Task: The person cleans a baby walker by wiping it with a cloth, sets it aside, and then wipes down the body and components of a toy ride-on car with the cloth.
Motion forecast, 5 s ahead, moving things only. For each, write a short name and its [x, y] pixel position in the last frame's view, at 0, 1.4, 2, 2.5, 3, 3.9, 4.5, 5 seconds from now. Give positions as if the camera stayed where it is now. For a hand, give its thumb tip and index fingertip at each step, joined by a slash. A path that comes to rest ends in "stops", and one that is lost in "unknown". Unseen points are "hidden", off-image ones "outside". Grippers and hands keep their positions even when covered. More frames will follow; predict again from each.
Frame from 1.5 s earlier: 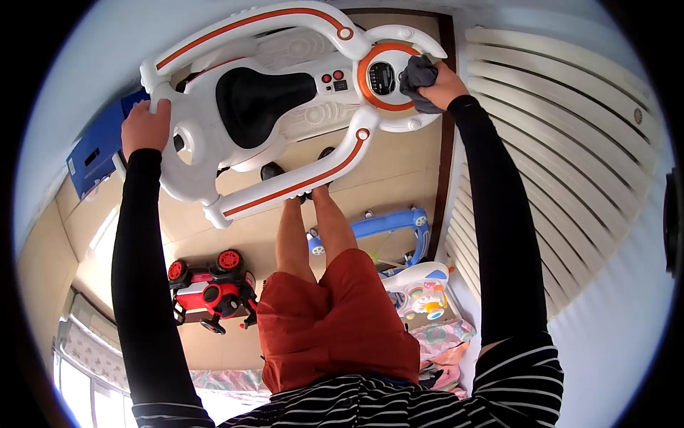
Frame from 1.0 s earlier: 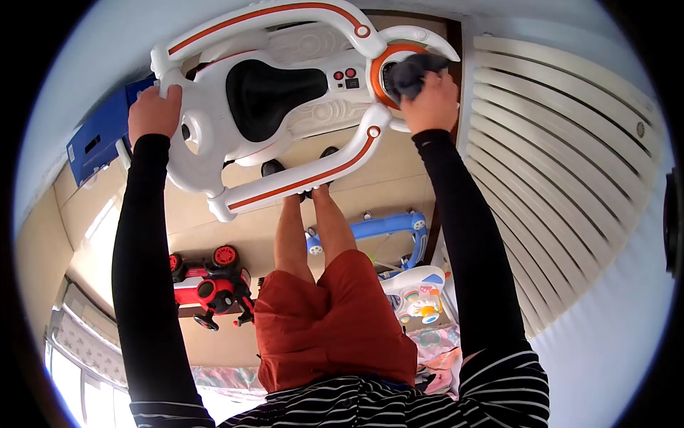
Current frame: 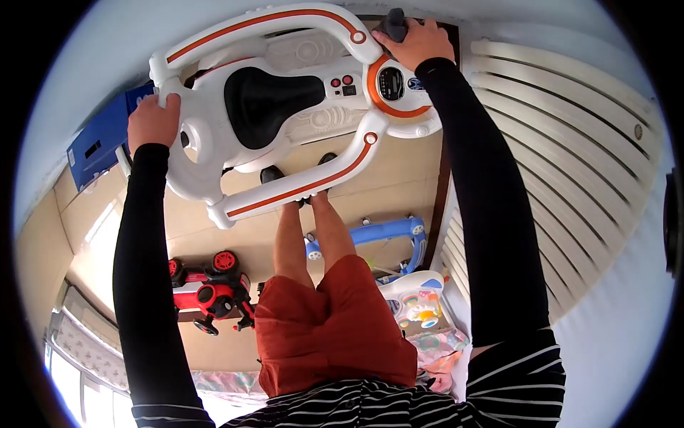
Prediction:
grey and yellow cleaning cloth: [394, 25] [496, 109] [445, 119] [469, 125] [420, 126] [373, 136] [360, 171] [241, 248]
right hand: [377, 39]/[409, 22] [499, 94]/[506, 105] [423, 116]/[443, 118] [487, 110]/[459, 112] [407, 112]/[411, 107] [355, 158]/[392, 126] [344, 171]/[344, 165] [235, 265]/[241, 245]

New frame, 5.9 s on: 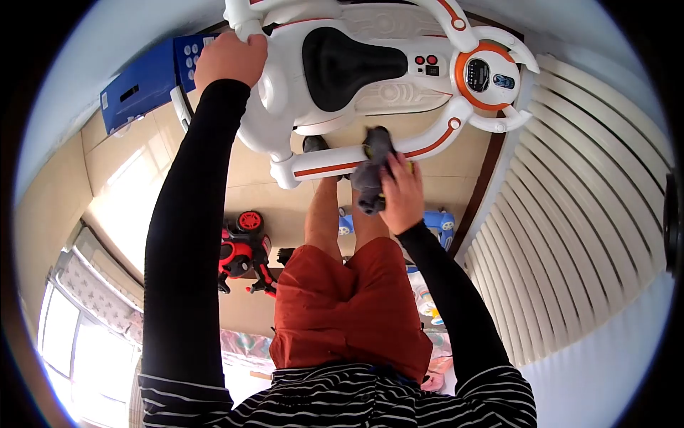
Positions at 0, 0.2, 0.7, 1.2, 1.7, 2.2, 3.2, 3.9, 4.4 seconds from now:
grey and yellow cleaning cloth: [373, 171] [418, 187] [306, 137] [302, 130] [317, 192] [291, 107] [301, 104] [382, 130] [357, 38]
left hand: [255, 36]/[237, 48] [255, 36]/[237, 47] [256, 36]/[236, 51] [259, 36]/[237, 47] [260, 34]/[236, 45] [261, 33]/[240, 45] [261, 31]/[239, 44] [385, 148]/[384, 85] [366, 68]/[368, 40]
right hand: [380, 190]/[381, 167] [402, 197]/[417, 184] [302, 153]/[300, 130] [295, 138]/[298, 121] [318, 173]/[321, 164] [291, 138]/[296, 114] [317, 107]/[302, 102] [359, 178]/[363, 137] [434, 127]/[464, 128]

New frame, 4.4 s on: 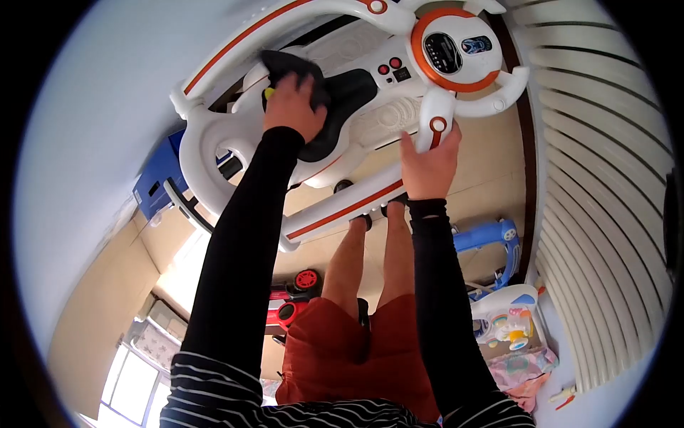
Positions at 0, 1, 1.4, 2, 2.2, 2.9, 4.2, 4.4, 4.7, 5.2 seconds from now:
grey and yellow cleaning cloth: [293, 80] [239, 91] [291, 81] [382, 284] [396, 293] [325, 273] [312, 157] [299, 189] [333, 188] [335, 148]
left hand: [319, 105]/[306, 76] [263, 79]/[245, 79] [312, 102]/[309, 84] [354, 325]/[366, 256] [402, 331]/[395, 278] [326, 308]/[319, 292] [313, 251]/[315, 205] [313, 251]/[313, 204] [318, 253]/[313, 203] [311, 245]/[316, 209]
right hand: [409, 136]/[451, 120] [412, 136]/[447, 120] [412, 137]/[446, 121] [425, 312]/[421, 243] [410, 294]/[391, 261] [336, 271]/[327, 261] [316, 157]/[319, 149] [300, 190]/[299, 186] [320, 201]/[325, 191] [321, 159]/[316, 146]

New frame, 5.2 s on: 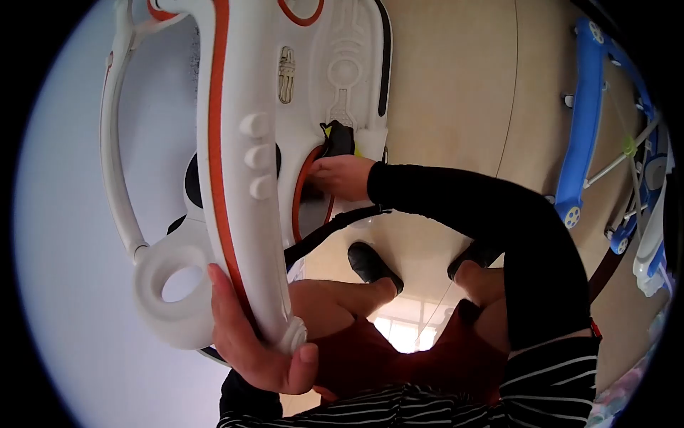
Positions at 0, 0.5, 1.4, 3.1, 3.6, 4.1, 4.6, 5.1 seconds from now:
grey and yellow cleaning cloth: [329, 155] [333, 172] [329, 171] [384, 231] [358, 174] [337, 173] [344, 162] [339, 197]
black safety strap of the ride-on car: [329, 228] [329, 228] [283, 208] [324, 279] stops
left hand: [310, 334]/[207, 267] [305, 326]/[217, 271] [302, 315]/[230, 278] [292, 323]/[227, 280] [288, 317]/[229, 276] [296, 313]/[233, 274] [301, 320]/[233, 279] [310, 316]/[237, 269]
right hand: [329, 182]/[308, 177] [333, 215]/[336, 205] [332, 149]/[327, 153] [365, 193]/[346, 186] [386, 155]/[380, 137] [339, 185]/[327, 166] [329, 192]/[315, 175] [313, 207]/[313, 196]

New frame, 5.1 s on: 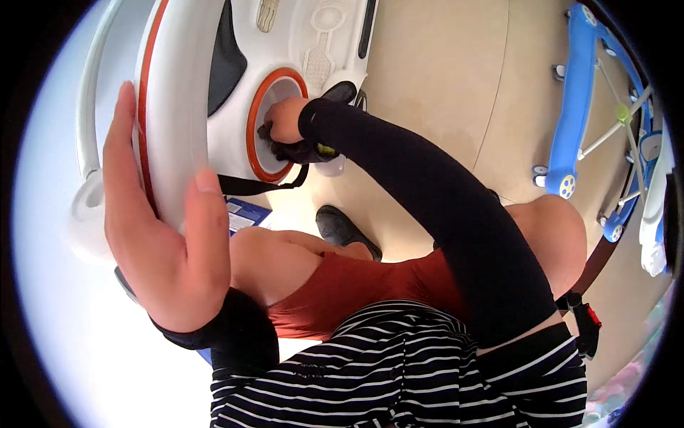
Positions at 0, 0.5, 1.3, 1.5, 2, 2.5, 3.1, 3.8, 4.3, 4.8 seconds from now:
grey and yellow cleaning cloth: [305, 134] [325, 118] [439, 53] [534, 28] [335, 92] [334, 127] [324, 119] [337, 73] outside outside
black safety strap of the ride-on car: [265, 187] [265, 187] [271, 54] [276, 191] stops
left hand: [205, 185]/[132, 91] [204, 203]/[130, 106] [185, 206]/[127, 102] [182, 211]/[124, 111] [182, 198]/[127, 110] [179, 188]/[125, 102] [174, 205]/[126, 106] [182, 219]/[120, 116] [190, 211]/[116, 142] [189, 214]/[109, 172]
right hand: [274, 140]/[277, 132] [273, 147]/[272, 129] [398, 46]/[378, 48] [491, 16]/[471, 12] [329, 60]/[337, 52] [310, 159]/[306, 141] [322, 107]/[324, 83] [336, 65]/[341, 38] outside outside

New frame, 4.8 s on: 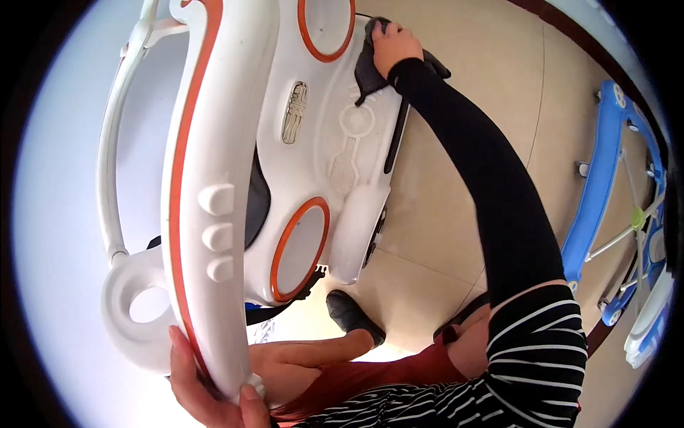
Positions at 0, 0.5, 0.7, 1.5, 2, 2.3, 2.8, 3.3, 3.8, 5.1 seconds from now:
grey and yellow cleaning cloth: [376, 62] [387, 73] [376, 56] [432, 119] [463, 32] [454, 23] [418, 35] [454, 53] [385, 70] [431, 102]
left hand: [245, 387]/[162, 333] [244, 393]/[172, 342] [244, 393]/[175, 342] [245, 404]/[198, 368] [252, 419]/[202, 399] [251, 418]/[191, 391] [250, 420]/[187, 392] [251, 416]/[194, 386] [253, 414]/[201, 387] [250, 416]/[205, 383]
right hand: [380, 45]/[379, 30] [390, 57]/[386, 45] [370, 35]/[359, 24] [440, 106]/[442, 100] [466, 43]/[468, 14] [456, 29]/[447, 3] [427, 52]/[414, 27] outside [390, 11]/[396, 1] [418, 62]/[411, 54]

